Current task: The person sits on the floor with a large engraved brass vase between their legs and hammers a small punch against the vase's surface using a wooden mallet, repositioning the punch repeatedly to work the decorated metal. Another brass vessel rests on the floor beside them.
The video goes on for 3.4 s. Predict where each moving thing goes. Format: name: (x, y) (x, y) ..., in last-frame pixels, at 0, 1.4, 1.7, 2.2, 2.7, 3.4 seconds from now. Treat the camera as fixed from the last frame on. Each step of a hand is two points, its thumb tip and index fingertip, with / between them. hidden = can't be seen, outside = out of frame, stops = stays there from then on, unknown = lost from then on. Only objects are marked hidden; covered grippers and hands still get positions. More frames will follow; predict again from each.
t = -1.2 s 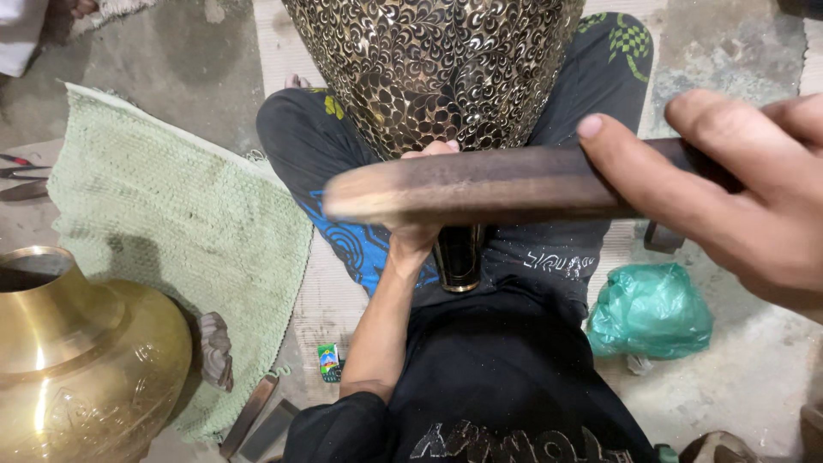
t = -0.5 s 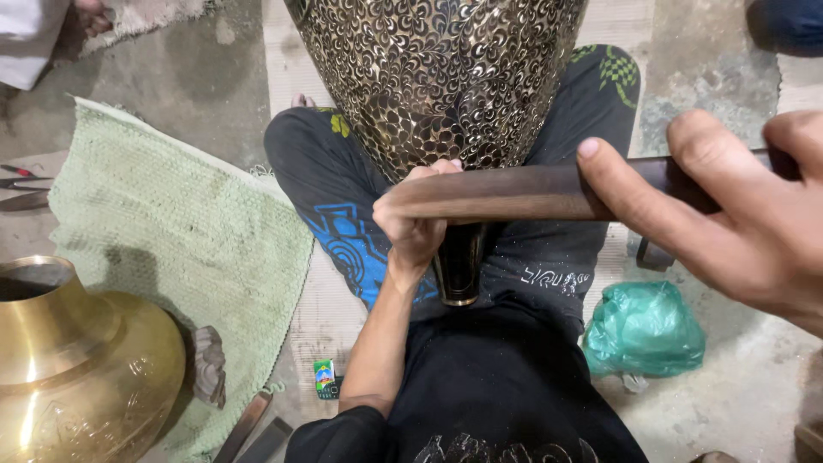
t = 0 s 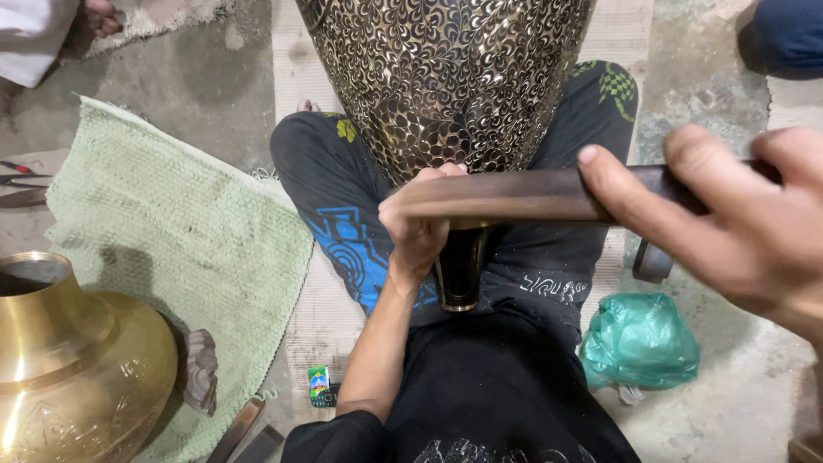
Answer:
wooden mallet stick: (566, 197) (567, 177) (569, 197) (659, 212) (569, 204) (555, 243)
small punch with orange-brown handle: hidden (425, 197) (452, 189) (511, 173) (516, 181) (519, 185)
left hand: (455, 193)/(455, 187) (446, 180)/(440, 175) (432, 163)/(426, 145) (500, 192)/(526, 163) (498, 200)/(532, 177) (506, 203)/(534, 184)
right hand: (660, 197)/(590, 158) (686, 176)/(617, 132) (677, 217)/(648, 159) (569, 244)/(588, 236) (563, 274)/(592, 249) (563, 297)/(588, 272)

